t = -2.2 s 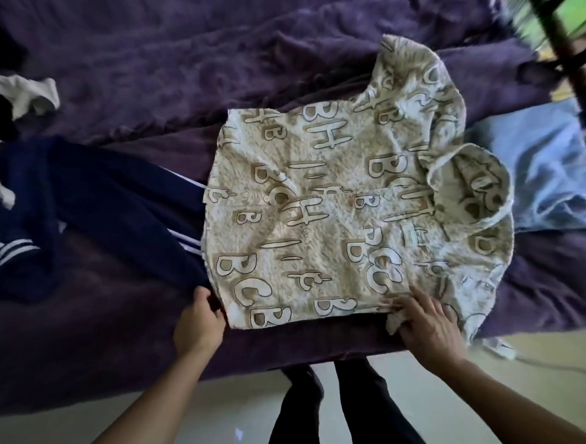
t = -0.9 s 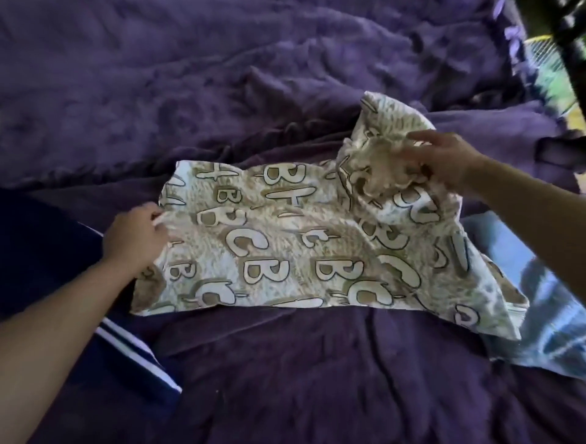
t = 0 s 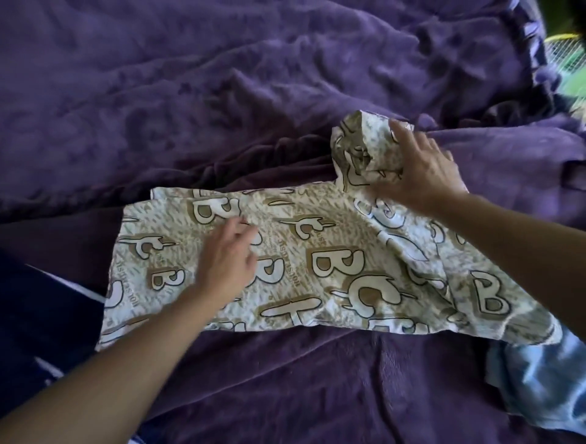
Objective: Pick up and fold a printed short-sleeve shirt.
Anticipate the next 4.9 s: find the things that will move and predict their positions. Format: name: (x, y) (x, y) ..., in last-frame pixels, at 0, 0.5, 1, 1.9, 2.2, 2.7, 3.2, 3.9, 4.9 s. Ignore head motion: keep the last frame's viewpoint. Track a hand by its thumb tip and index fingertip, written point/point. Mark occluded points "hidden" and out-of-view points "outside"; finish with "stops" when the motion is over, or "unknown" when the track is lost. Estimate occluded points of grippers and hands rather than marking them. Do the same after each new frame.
beige letter-print short-sleeve shirt: (325, 261) (318, 263) (326, 261) (327, 275) (267, 320) (212, 305) (217, 302) (40, 337) (115, 303)
left hand: (251, 250)/(254, 224) (255, 250)/(256, 231) (328, 290)/(353, 267) (349, 305)/(372, 282) (267, 315)/(281, 293) (254, 337)/(231, 289) (217, 311)/(220, 307) (107, 346)/(118, 329) (146, 271)/(121, 248)
right hand: (367, 186)/(391, 126) (422, 281)/(400, 285) (386, 154)/(400, 142) (473, 256)/(506, 263) (340, 232)/(365, 240) (366, 201)/(374, 192) (308, 268)/(314, 233) (160, 244)/(172, 208) (192, 273)/(223, 234)

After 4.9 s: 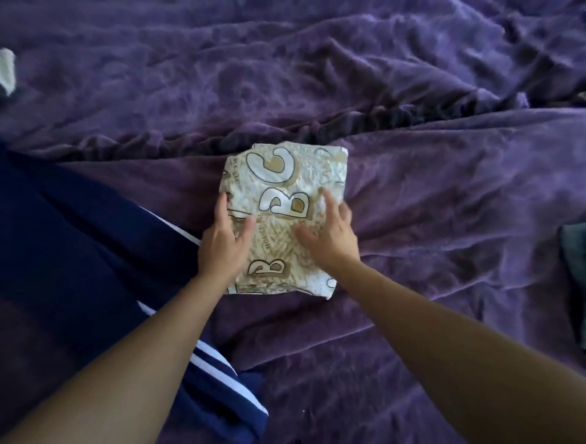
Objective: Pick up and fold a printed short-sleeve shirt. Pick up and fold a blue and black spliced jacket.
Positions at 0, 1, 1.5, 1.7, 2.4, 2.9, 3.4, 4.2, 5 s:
beige letter-print short-sleeve shirt: (284, 220) outside outside outside outside stops
left hand: (252, 217)/(222, 194) outside outside outside unknown
right hand: (296, 224)/(326, 188) outside outside outside unknown

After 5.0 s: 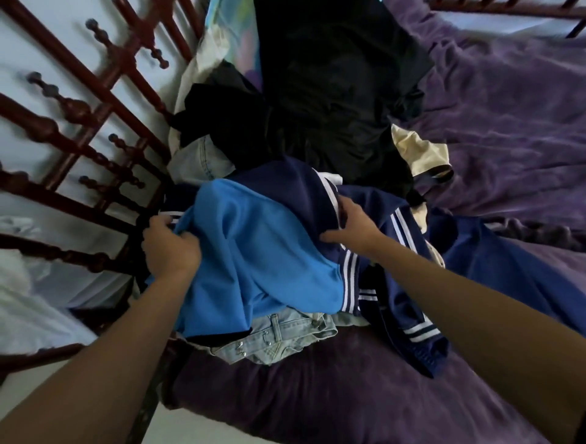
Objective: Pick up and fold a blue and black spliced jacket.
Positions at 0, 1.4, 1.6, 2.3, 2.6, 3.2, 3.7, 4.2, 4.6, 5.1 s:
blue and navy jacket with white stripes: (270, 252) outside outside hidden hidden hidden hidden outside outside outside
right hand: (323, 238)/(333, 204) (261, 268)/(201, 264) unknown

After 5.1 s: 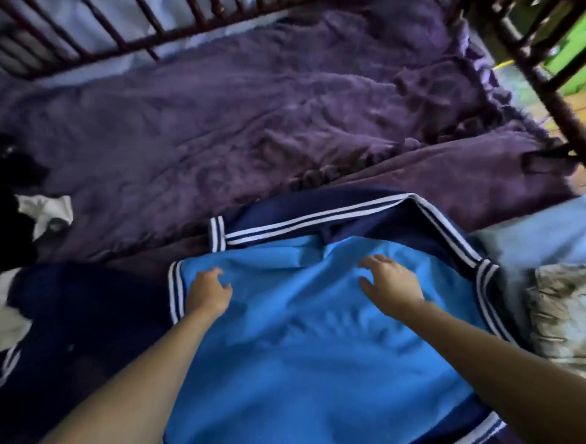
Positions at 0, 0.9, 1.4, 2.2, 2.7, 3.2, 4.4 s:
blue and navy jacket with white stripes: (325, 339) (296, 315) (297, 316) (322, 342) (319, 349) (309, 408) (322, 327)
left hand: (227, 284)/(220, 273) (182, 254)/(182, 248) (183, 280)/(169, 270) (165, 440)/(155, 422) outside outside (225, 406)/(236, 378)
right hand: (360, 275)/(358, 261) (318, 268)/(310, 249) (307, 268)/(304, 242) outside outside outside/(427, 438) outside/(341, 420)

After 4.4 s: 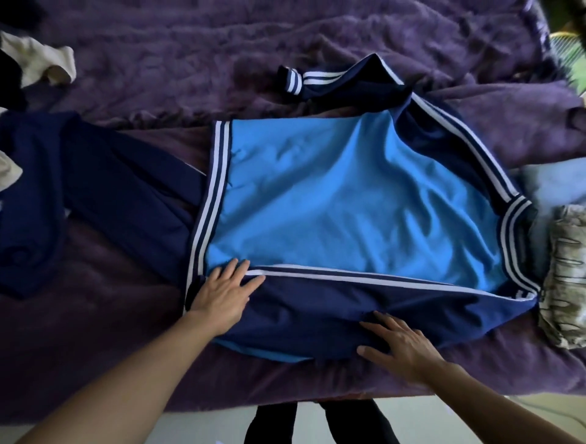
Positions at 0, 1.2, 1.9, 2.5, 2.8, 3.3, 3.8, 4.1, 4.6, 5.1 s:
blue and navy jacket with white stripes: (357, 233) (378, 220) (358, 300) (369, 306) (370, 308) (387, 307) (346, 304) (353, 304) (356, 299) (326, 304)
left hand: (250, 292)/(262, 269) (264, 156)/(260, 145) (231, 365)/(248, 333) (319, 278)/(308, 262) (393, 261)/(378, 220) (261, 246)/(248, 263) (248, 334)/(241, 305) (320, 330)/(327, 310) (343, 322)/(343, 311) (368, 338)/(359, 310)
right hand: (358, 349)/(360, 321) (462, 121)/(457, 128) (452, 339)/(466, 354) (402, 338)/(404, 332) (409, 403)/(404, 390) (431, 372)/(417, 336) (388, 371)/(387, 333) (499, 307)/(523, 308) (477, 296)/(493, 265) (419, 308)/(418, 290)

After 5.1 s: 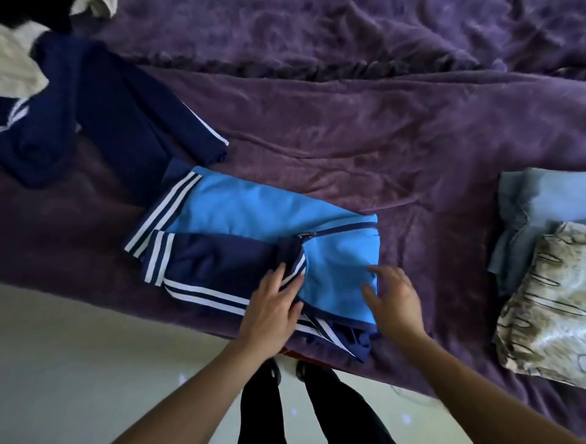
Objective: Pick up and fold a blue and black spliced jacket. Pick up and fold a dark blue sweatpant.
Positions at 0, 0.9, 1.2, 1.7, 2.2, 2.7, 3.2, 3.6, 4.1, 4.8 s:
blue and navy jacket with white stripes: (270, 256) (128, 219) (120, 216) (163, 215) (223, 235) outside outside outside outside hidden
left hand: (298, 296)/(299, 270) (92, 240)/(104, 231) (132, 220)/(130, 210) (165, 211)/(157, 203) (220, 207)/(215, 214) (543, 182)/(518, 179) outside/(560, 269) (557, 314)/(572, 281) (342, 311)/(335, 297) outside
right hand: (361, 286)/(368, 269) (149, 219)/(167, 224) (189, 217)/(185, 217) (222, 223)/(257, 205) (282, 232)/(319, 206) outside outside outside (462, 254)/(455, 244) (5, 268)/(27, 252)

